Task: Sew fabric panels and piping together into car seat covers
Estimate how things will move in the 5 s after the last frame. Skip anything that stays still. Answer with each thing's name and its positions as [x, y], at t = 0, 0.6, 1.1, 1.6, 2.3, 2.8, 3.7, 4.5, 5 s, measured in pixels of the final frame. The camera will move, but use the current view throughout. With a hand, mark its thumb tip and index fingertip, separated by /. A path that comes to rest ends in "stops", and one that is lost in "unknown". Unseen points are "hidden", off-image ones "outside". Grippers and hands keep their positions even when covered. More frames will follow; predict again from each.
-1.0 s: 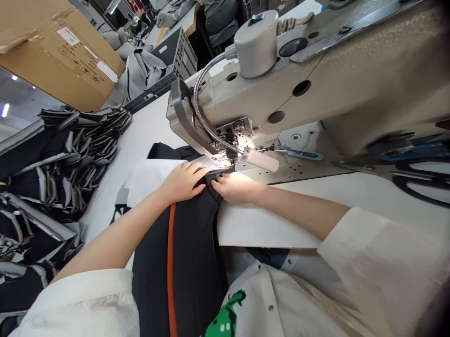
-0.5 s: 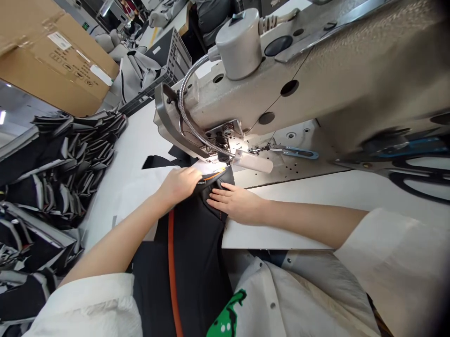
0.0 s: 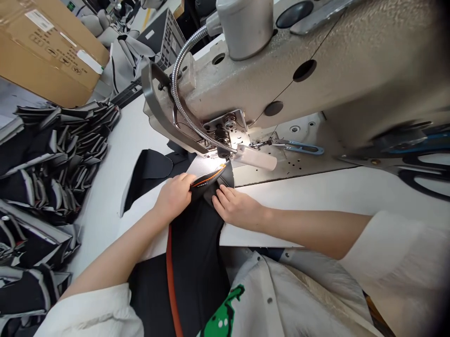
black seat cover with orange stripe and white backing flaps: [181, 229] [181, 234] [183, 231] [177, 228] [175, 233] [168, 238] [160, 232] [170, 230] [179, 237]
large black-handled scissors: [413, 172] [413, 172] [413, 172] [413, 172] [413, 167] [383, 219] [238, 206] [334, 189] [425, 172]
small black piping offcut: hidden hidden hidden hidden hidden hidden [199, 181] [252, 235] [252, 235]
left hand: [188, 189]/[197, 186] [220, 199]/[227, 175] [223, 185]/[228, 171] [214, 183]/[217, 179] [207, 185]/[212, 179] [200, 179]/[203, 172] [196, 181]/[199, 180] [225, 227]/[231, 223] [212, 188]/[210, 186]
right hand: [220, 203]/[215, 196] [227, 210]/[221, 202] [229, 201]/[221, 193] [273, 169]/[268, 159] [425, 191]/[404, 164] [359, 229]/[355, 197] [223, 202]/[209, 208] unknown

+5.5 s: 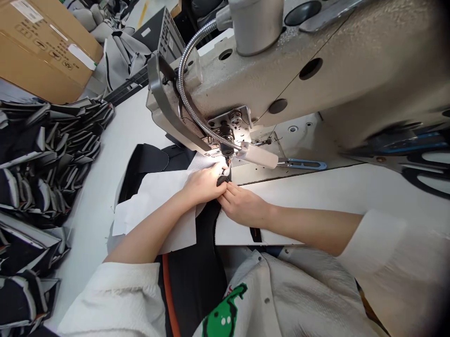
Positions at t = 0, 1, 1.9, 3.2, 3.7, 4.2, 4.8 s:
black seat cover with orange stripe and white backing flaps: [183, 229] [183, 232] [185, 227] [177, 239] [188, 217] [205, 230] [214, 233]
left hand: [221, 183]/[226, 169] [219, 180]/[226, 168] [221, 170]/[228, 171] [183, 163]/[176, 170] [191, 160]/[189, 163] [200, 187]/[203, 165] [216, 187]/[227, 179]
right hand: [225, 202]/[216, 193] [224, 198]/[215, 189] [226, 190]/[218, 180] [203, 328]/[198, 303] unknown

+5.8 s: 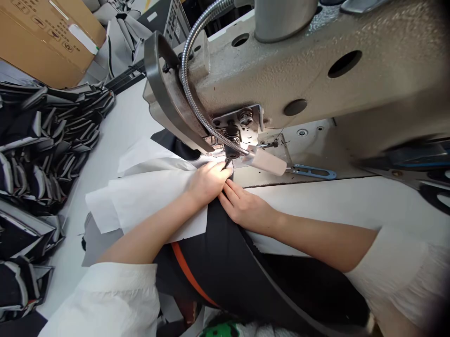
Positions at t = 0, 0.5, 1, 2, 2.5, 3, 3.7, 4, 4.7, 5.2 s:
black seat cover with orange stripe and white backing flaps: [211, 234] [206, 235] [210, 239] [216, 234] [218, 229] [217, 225] [217, 224] [216, 222] [218, 218] [217, 215]
left hand: [224, 173]/[227, 174] [206, 181]/[213, 159] [213, 200]/[219, 178] [217, 183]/[228, 163] [219, 178]/[229, 166] [208, 183]/[225, 169] [218, 184]/[226, 166] [219, 185]/[228, 168] [218, 182]/[229, 167] [208, 195]/[223, 171]
right hand: [229, 201]/[219, 190] [222, 200]/[215, 205] [230, 207]/[217, 207] [238, 199]/[226, 201] unknown

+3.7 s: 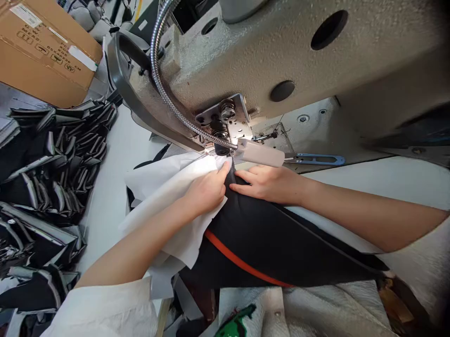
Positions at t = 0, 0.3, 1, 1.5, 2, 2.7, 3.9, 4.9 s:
black seat cover with orange stripe and white backing flaps: [221, 223] [221, 221] [223, 217] [220, 214] [210, 221] [205, 217] [198, 219] [202, 237]
left hand: [219, 182]/[226, 164] [221, 184]/[228, 165] [219, 181]/[229, 164] [210, 195]/[223, 168] [214, 192]/[224, 167] [207, 170]/[214, 169] [165, 227]/[147, 202] [227, 199]/[217, 205]
right hand: [247, 181]/[237, 184] [250, 174]/[236, 180] [241, 168]/[233, 169] [270, 207]/[248, 217] [252, 214]/[238, 213] [257, 227]/[236, 233] [258, 278]/[220, 282] unknown

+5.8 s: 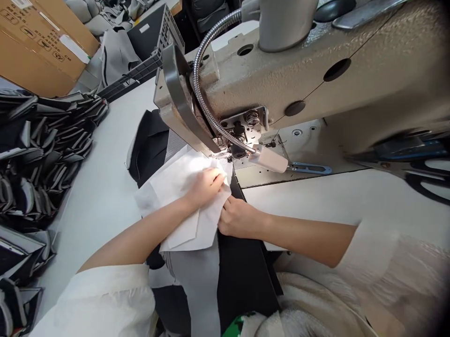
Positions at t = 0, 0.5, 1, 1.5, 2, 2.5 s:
left hand: [223, 175]/[222, 184] [225, 181]/[227, 165] [226, 179]/[227, 161] [230, 186]/[227, 164] [230, 183]/[225, 164] [230, 202]/[229, 172]
right hand: [219, 212]/[216, 212] [219, 234]/[218, 232] [219, 233]/[219, 232] [233, 194]/[228, 191] [241, 175]/[231, 166] [260, 228]/[243, 217]

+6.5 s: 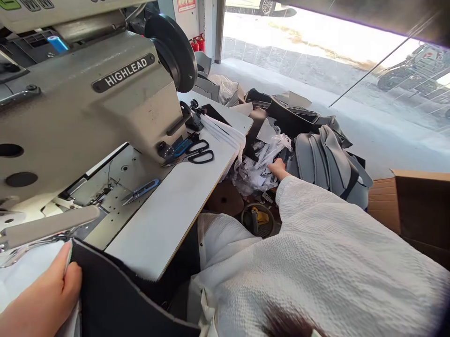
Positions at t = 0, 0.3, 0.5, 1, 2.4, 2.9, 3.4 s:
long white strip with black edge: hidden [260, 173] [234, 156] hidden [134, 286] [139, 278] [119, 274]
right hand: [265, 157]/[268, 157] [261, 161]/[259, 169] [216, 175]/[209, 183] unknown

